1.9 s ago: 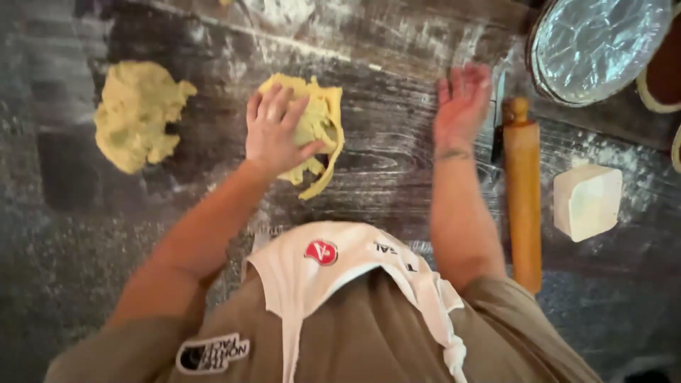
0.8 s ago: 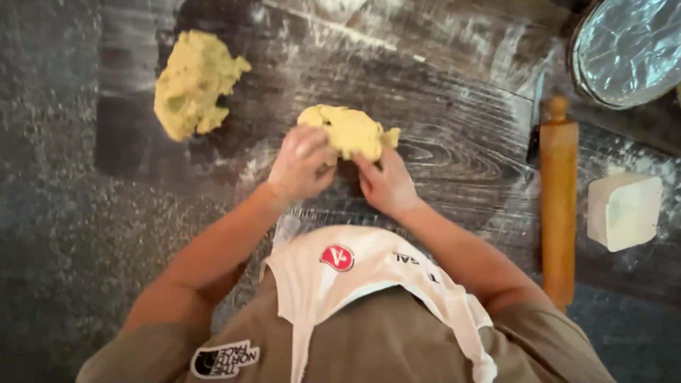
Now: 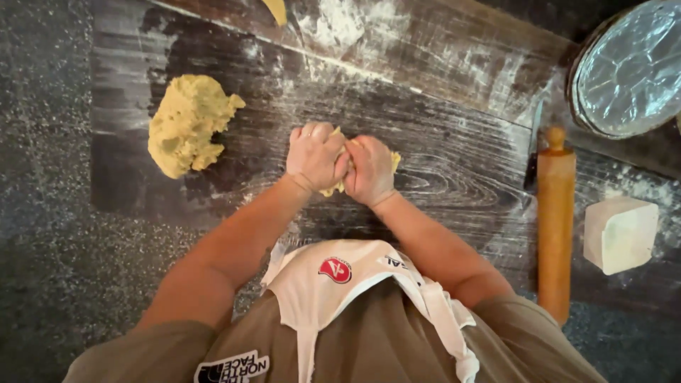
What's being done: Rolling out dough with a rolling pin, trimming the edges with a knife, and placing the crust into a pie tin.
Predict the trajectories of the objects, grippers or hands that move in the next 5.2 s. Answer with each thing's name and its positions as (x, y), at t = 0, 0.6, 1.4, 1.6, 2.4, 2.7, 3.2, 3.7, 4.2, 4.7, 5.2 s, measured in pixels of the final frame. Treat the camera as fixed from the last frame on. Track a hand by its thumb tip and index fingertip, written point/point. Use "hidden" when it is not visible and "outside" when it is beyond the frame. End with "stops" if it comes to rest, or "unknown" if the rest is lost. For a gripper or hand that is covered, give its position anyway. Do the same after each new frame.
smooth yellow dough portion: (345, 162) (403, 186) (432, 196) (415, 204) (422, 184) (406, 192) (402, 193) (396, 198) (402, 195) stops
left hand: (349, 156)/(339, 145) (432, 188)/(425, 179) (446, 210)/(457, 186) (424, 212)/(427, 199) (444, 184)/(444, 144) (422, 217)/(427, 177) (426, 201)/(429, 160) (416, 204)/(419, 174) (271, 165)/(258, 127) (168, 27)/(174, 36) (407, 210)/(416, 197)
right hand: (346, 162)/(344, 146) (456, 205)/(473, 185) (478, 154)/(463, 148) (430, 176)/(423, 162) (418, 174)/(427, 155) (413, 212)/(417, 193) (399, 191)/(403, 170) (396, 196)/(405, 191) (423, 241)/(437, 225) (451, 266)/(467, 253) (462, 279)/(476, 269)

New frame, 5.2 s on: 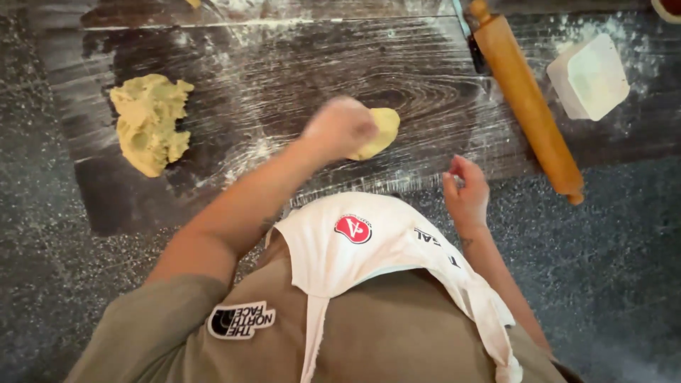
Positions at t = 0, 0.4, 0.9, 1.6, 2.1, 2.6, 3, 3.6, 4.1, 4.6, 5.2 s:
smooth yellow dough portion: (372, 132) (352, 126) (383, 91) (357, 104) (361, 117) (368, 115) (372, 123) (370, 129) (373, 141) (372, 99) (370, 97)
left hand: (365, 125)/(368, 110) (377, 159)/(394, 124) (383, 100)/(373, 57) (345, 91)/(352, 66) (362, 88)/(361, 82) (389, 69)/(392, 41) (397, 118)/(391, 73) (382, 127)/(378, 98) (382, 160)/(380, 120) (391, 47)/(370, 13) (387, 103)/(373, 81)
right hand: (448, 173)/(456, 157) (442, 150)/(448, 134) (375, 77)/(383, 53) (361, 86)/(355, 69) (363, 88)/(368, 71) (368, 72)/(382, 42) (365, 103)/(376, 71) (372, 127)/(374, 101) (366, 157)/(379, 119) (382, 48)/(400, 19) (375, 97)/(380, 79)

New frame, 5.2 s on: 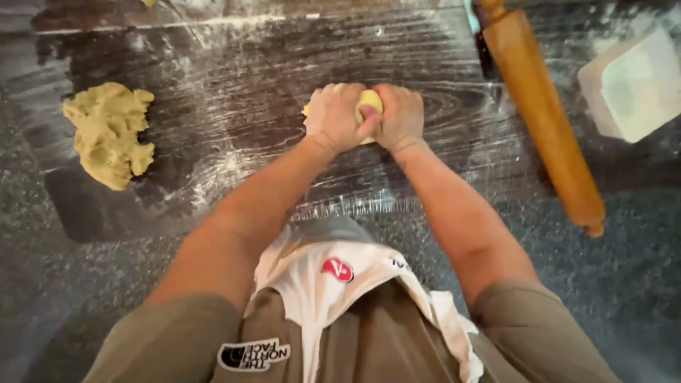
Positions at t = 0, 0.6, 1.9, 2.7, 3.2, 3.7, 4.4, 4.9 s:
smooth yellow dough portion: (362, 112) (354, 93) (380, 139) (349, 138) (367, 155) (333, 163) (325, 166) (352, 124)
left hand: (375, 125)/(362, 98) (372, 71)/(348, 22) (372, 148)/(351, 99) (343, 124)/(341, 113) (381, 184)/(364, 138) (332, 167)/(324, 148) (329, 164)/(327, 146) (344, 113)/(340, 102)
right hand: (364, 116)/(372, 94) (363, 69)/(390, 36) (378, 166)/(417, 121) (365, 144)/(379, 120) (590, 108)/(597, 105) (647, 74)/(629, 74) (350, 157)/(340, 136) (359, 127)/(359, 101)

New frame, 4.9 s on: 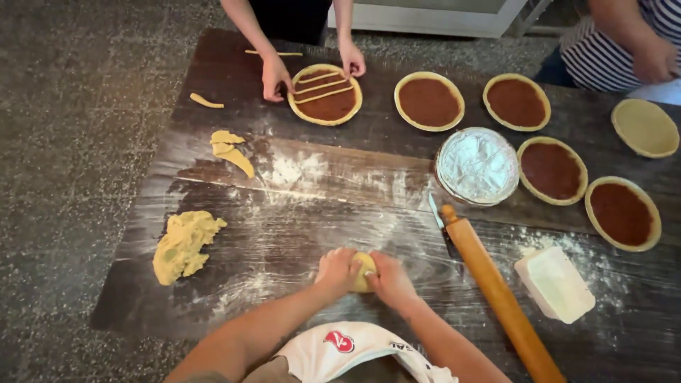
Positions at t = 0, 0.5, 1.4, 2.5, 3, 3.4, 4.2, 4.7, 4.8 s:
wooden rolling pin: (504, 305) (504, 305) (504, 305) (504, 305) (504, 305) (504, 305) (504, 305) (494, 289) (495, 289)
left hand: (359, 260)/(356, 254) (379, 283)/(383, 260) (375, 307)/(389, 268) (372, 303)/(390, 268) (270, 333)/(275, 326) (260, 340)/(261, 335) (276, 335)/(278, 330) (333, 284)/(327, 286) (333, 284)/(323, 281)
right hand: (368, 273)/(370, 255) (359, 285)/(353, 265) (404, 288)/(402, 267) (556, 280)/(553, 274) (381, 262)/(381, 263) (334, 249)/(338, 259) (369, 248)/(363, 256) (475, 282)/(497, 256) (477, 293)/(495, 260)

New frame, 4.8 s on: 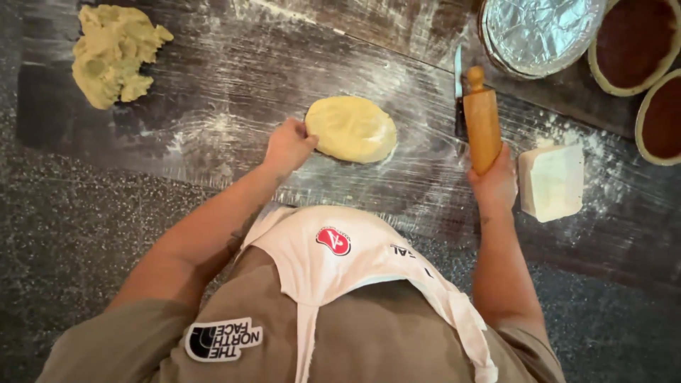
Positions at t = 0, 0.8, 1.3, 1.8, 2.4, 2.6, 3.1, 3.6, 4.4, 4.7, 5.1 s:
smooth yellow dough portion: (351, 129) (355, 97) stops
wooden rolling pin: (490, 172) (352, 142) (357, 140) (347, 140) (357, 91) (348, 135) (359, 100) (361, 88) (341, 151) (359, 93) (369, 70)
black-handled knife: (459, 95) (464, 104) (525, 126) stops
left hand: (314, 136)/(303, 131) (243, 89)/(239, 90) (240, 91)/(241, 97) (227, 82)/(225, 99) (231, 55)/(229, 72) (227, 97)/(223, 114) (231, 46)/(227, 63) (231, 39)/(229, 55) (226, 99)/(221, 115) (235, 33)/(233, 51) (244, 28)/(241, 37)
right hand: (469, 173)/(506, 143) (459, 119)/(463, 114) (476, 167)/(470, 176) (469, 145)/(462, 158) (484, 104)/(474, 118) (466, 138)/(458, 152) (488, 113)/(477, 122) (479, 117)/(482, 119) (463, 160)/(456, 170) (482, 108)/(475, 119) (496, 99)/(493, 108)

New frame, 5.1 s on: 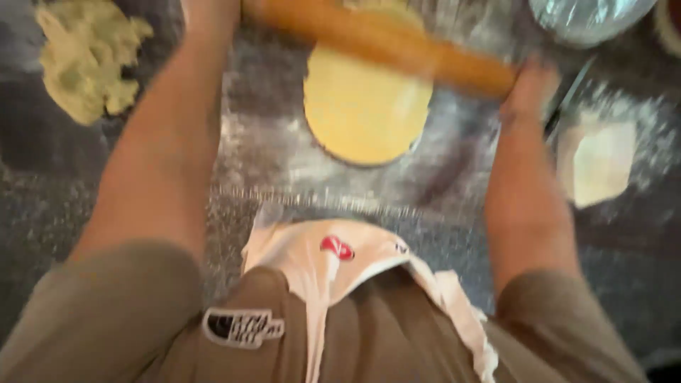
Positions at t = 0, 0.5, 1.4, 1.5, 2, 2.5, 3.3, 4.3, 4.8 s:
smooth yellow dough portion: (367, 85) (367, 85) (355, 100) (359, 91) (317, 108) (225, 122) (378, 104) stops
wooden rolling pin: (378, 44) (348, 137) (463, 143) (496, 143) (516, 155) (516, 155) (516, 155) (356, 108) (364, 98)
left hand: outside/(221, 9) (213, 88)/(210, 103) (359, 0)/outside (375, 10)/outside (281, 61)/(268, 73) (173, 134)/(175, 136) (269, 98)/(268, 93) (207, 50)/(209, 53) (217, 38)/(214, 59)
right hand: (527, 69)/(523, 78) (481, 146)/(475, 159) (448, 157)/(475, 128) (472, 159)/(494, 134) (563, 141)/(567, 135) (496, 130)/(493, 133) (454, 153)/(479, 125) (495, 121)/(485, 129) (502, 108)/(498, 109)

